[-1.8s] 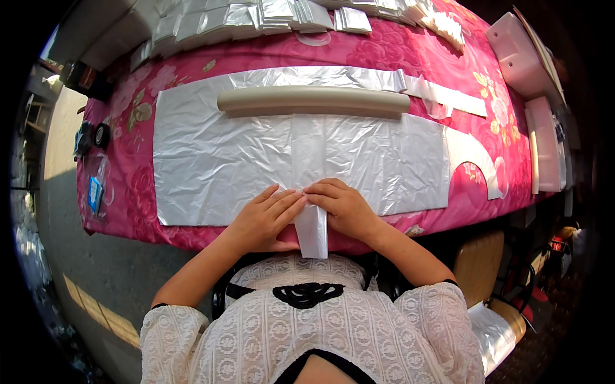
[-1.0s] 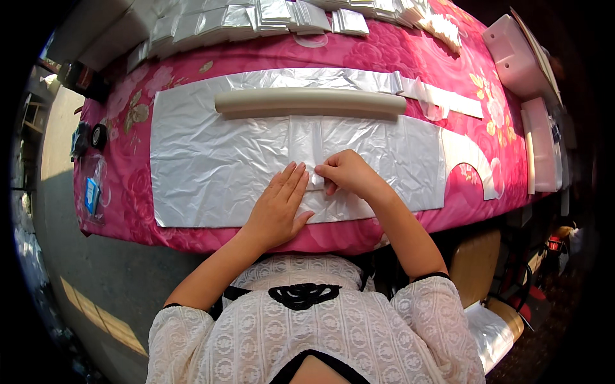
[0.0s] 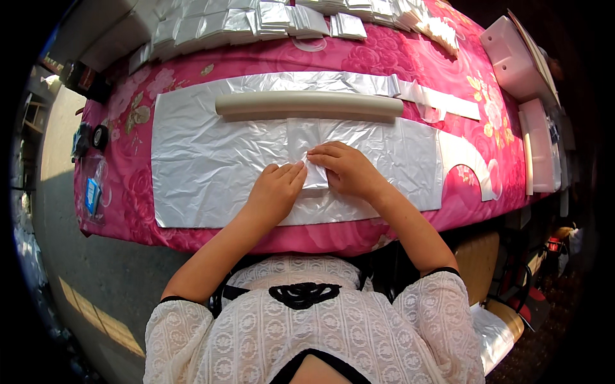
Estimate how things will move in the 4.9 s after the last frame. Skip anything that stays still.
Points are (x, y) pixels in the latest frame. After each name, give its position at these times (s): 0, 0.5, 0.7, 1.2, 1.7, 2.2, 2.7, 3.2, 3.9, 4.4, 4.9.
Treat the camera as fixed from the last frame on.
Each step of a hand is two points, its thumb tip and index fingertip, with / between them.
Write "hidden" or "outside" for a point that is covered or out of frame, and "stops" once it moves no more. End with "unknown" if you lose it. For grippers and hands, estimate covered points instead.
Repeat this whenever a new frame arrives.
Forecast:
beige plastic tube: (309, 105) (309, 105) (309, 105) (309, 105) (309, 105) (309, 105) (309, 105) (309, 105) (305, 107) (413, 143) (411, 166)
white plastic bag: (307, 163) (303, 178) (302, 172) (306, 167) (311, 171) (301, 157) (231, 250) (330, 52) (357, 26) stops
left hand: (293, 191)/(303, 172) (295, 209)/(290, 176) (293, 186)/(273, 152) (317, 198)/(309, 155) (329, 204)/(303, 146) (268, 256)/(274, 245) (233, 253)/(235, 253) (254, 222)/(248, 192) (263, 220)/(266, 196) (289, 227)/(298, 205) (307, 220)/(313, 191)
right hand: (327, 171)/(313, 163) (324, 187)/(321, 187) (318, 171)/(326, 184) (317, 168)/(328, 183) (316, 183)/(327, 179) (275, 178)/(284, 138) (235, 259)/(222, 223) (346, 65)/(345, 67) (354, 115)/(353, 91) (408, 180)/(423, 147) (404, 201)/(421, 168)

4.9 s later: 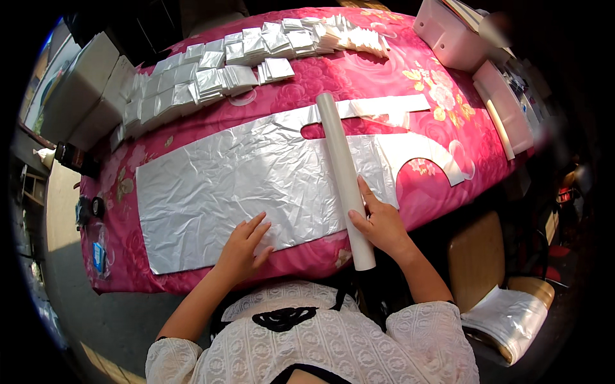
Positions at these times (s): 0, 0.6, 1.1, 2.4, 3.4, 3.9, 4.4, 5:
beige plastic tube: (345, 178) (300, 197) (304, 200) (301, 202) (309, 200) stops
white plastic bag: (267, 182) (267, 182) (291, 183) (256, 196) (257, 189) (259, 190) (255, 181) (245, 181)
left hand: (270, 250)/(267, 224) (305, 223)/(289, 182) (316, 226)/(296, 183) (215, 225)/(217, 228) (300, 206)/(291, 177) (297, 210)/(286, 178) unknown
right hand: (353, 213)/(366, 177) (389, 171)/(393, 152) (436, 156)/(441, 151) (322, 255)/(328, 243) (318, 265)/(335, 262) (301, 119)/(302, 131) (432, 66)/(423, 53) (159, 227)/(160, 202)

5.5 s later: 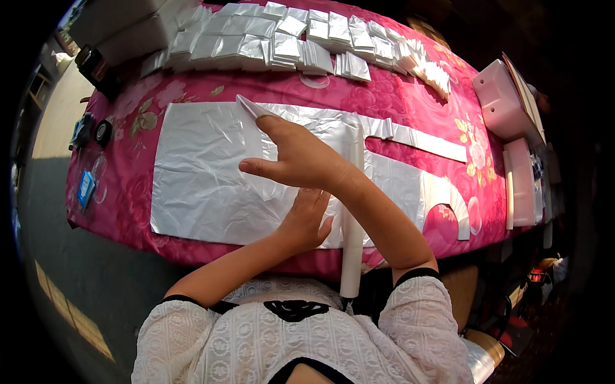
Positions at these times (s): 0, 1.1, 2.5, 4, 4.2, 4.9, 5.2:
beige plastic tube: (354, 211) (353, 210) (172, 188) (246, 233) (243, 235) (241, 241) (251, 244)
white plastic bag: (255, 173) (259, 177) (174, 167) (257, 213) (254, 211) (250, 223) (318, 172)
left hand: (329, 219)/(330, 185) (160, 187)/(174, 177) (192, 265)/(174, 246) (223, 259)/(243, 278) (220, 272)/(240, 286) (216, 283)/(239, 280) (208, 306)/(218, 298)
right hand: (240, 172)/(252, 123) (367, 223)/(365, 195) (159, 177)/(160, 146) (293, 137)/(293, 136) (319, 124)/(315, 121) (284, 160)/(288, 164) (364, 124)/(366, 130)

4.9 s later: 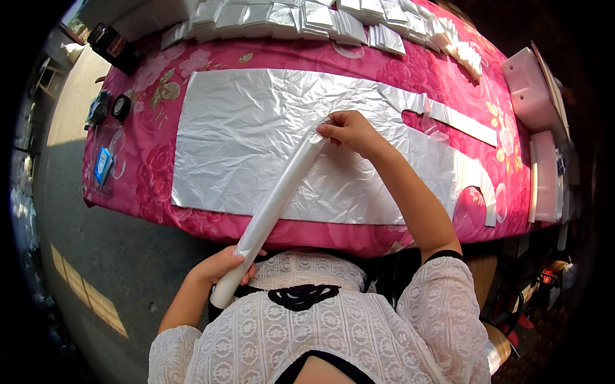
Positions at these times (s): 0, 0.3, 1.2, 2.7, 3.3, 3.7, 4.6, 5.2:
beige plastic tube: (270, 213) (279, 217) (311, 179) (326, 103) stops
white plastic bag: (281, 194) (351, 145) (326, 140) (314, 168) (316, 185) (317, 185) (318, 150) (319, 184)
left hand: (241, 257)/(264, 255) (231, 282)/(241, 274) (306, 248)/(314, 204) (303, 248)/(322, 230) (295, 250)/(307, 240) (303, 209)/(307, 178) (312, 188)/(317, 154) (297, 210)/(313, 187)
right hand: (319, 129)/(323, 134) (400, 98)/(402, 105) (346, 91)/(347, 88) (337, 107)/(333, 87) (331, 206)/(315, 190) (334, 192)/(325, 182) (327, 173)/(320, 146) (336, 190)/(325, 181)

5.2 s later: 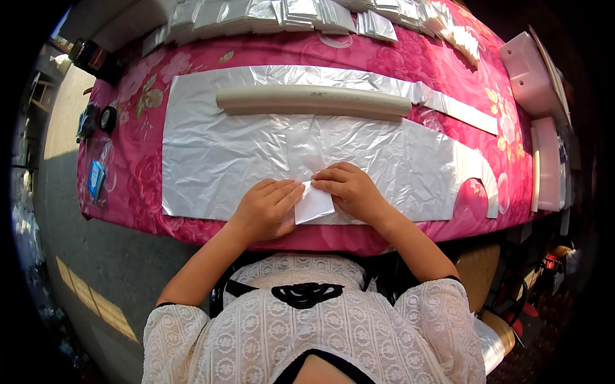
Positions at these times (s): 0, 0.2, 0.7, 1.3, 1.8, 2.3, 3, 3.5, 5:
beige plastic tube: (314, 99) (314, 99) (314, 99) (314, 99) (314, 99) (314, 99) (314, 99) (314, 99) (371, 160)
white plastic bag: (309, 184) (308, 171) (313, 172) (312, 161) (316, 159) (314, 161) (259, 228) (360, 43) (393, 32)
left hand: (289, 213)/(303, 188) (293, 202)/(296, 173) (292, 195)/(299, 159) (298, 172)/(277, 142) (324, 185)/(320, 144) (336, 192)/(312, 134) (244, 250)/(251, 248) (250, 233)/(247, 209) (369, 216)/(382, 166)
right hand: (329, 189)/(316, 181) (330, 182)/(324, 174) (329, 192)/(325, 184) (325, 164)/(330, 172) (324, 160)/(331, 175) (327, 178)/(339, 177) (237, 260)/(225, 232) (373, 45)/(368, 46) (476, 146)/(486, 140)

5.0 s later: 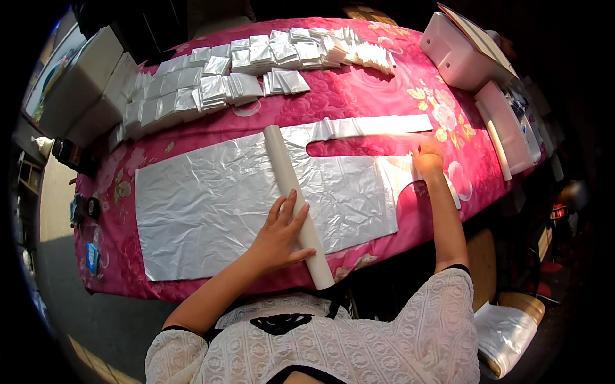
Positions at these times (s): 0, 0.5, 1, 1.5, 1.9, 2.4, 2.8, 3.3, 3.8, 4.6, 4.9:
beige plastic tube: (297, 204) (300, 203) (308, 202) (308, 202) (308, 202) (308, 202) (309, 204) (315, 205) (314, 208) (196, 239) (173, 236)
white plastic bag: (264, 197) (264, 197) (265, 195) (266, 189) (262, 200) (264, 200) (258, 207) (244, 203) (239, 203) (199, 210) (189, 208)
left hand: (311, 253)/(306, 206) (319, 250)/(302, 198) (330, 244)/(316, 196) (238, 201)/(240, 196) (175, 237)/(174, 229) (229, 245)/(230, 226) (195, 231)/(197, 229) (165, 222)/(164, 208) (306, 233)/(296, 201) (165, 307)/(161, 286) (180, 303)/(165, 285)
right hand: (415, 149)/(423, 139) (404, 139)/(416, 125) (417, 133)/(419, 131) (268, 251)/(252, 228) (431, 177)/(433, 168) (367, 199)/(370, 195) (302, 272)/(307, 251) (324, 284)/(335, 281) (327, 292)/(340, 290) (205, 312)/(189, 297) (176, 252)/(161, 232)

